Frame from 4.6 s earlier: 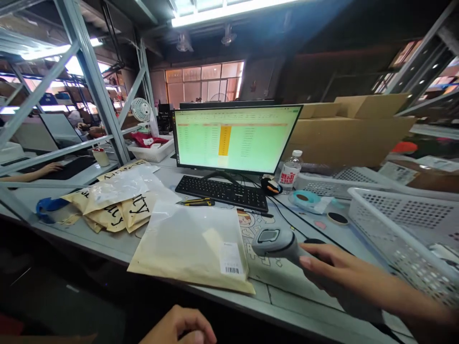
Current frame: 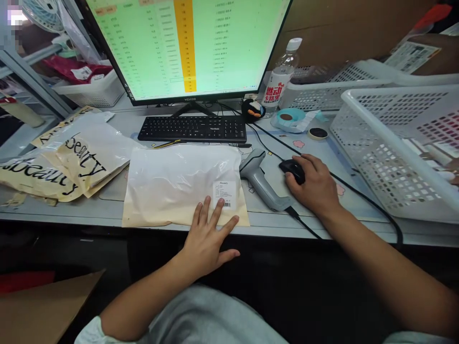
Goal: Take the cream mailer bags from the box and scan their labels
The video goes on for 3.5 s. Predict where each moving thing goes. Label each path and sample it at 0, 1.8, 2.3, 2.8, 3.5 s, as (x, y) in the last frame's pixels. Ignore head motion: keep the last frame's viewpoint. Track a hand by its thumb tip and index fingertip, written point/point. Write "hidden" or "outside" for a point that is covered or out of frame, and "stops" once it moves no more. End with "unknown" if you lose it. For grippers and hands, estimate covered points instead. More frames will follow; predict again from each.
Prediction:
cream mailer bag: (185, 185) (166, 197) stops
right hand: (287, 173)/(289, 155) (290, 169)/(292, 158) (290, 171)/(287, 161) (295, 168)/(293, 159) (296, 168)/(294, 160)

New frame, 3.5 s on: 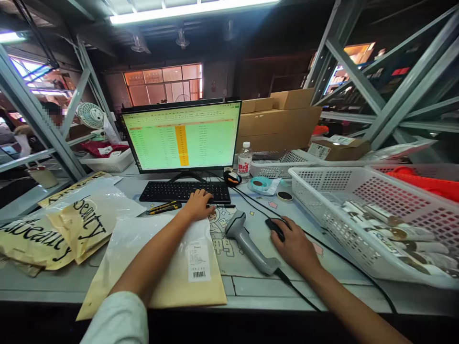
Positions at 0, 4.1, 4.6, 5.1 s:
cream mailer bag: (159, 263) (192, 263) stops
left hand: (215, 208)/(213, 199) (124, 338)/(125, 295) (123, 334)/(124, 292) (115, 303)/(119, 274)

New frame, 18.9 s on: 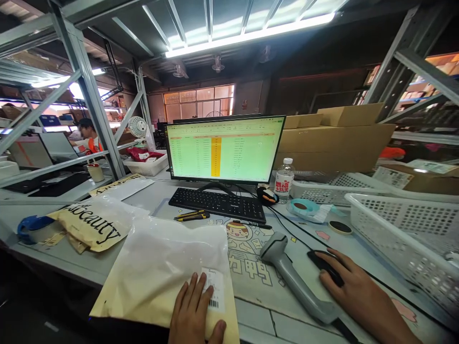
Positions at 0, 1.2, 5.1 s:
cream mailer bag: (93, 223) (93, 223) (192, 243)
left hand: (215, 316)/(214, 288) (240, 263)/(238, 250) (149, 260)/(153, 258)

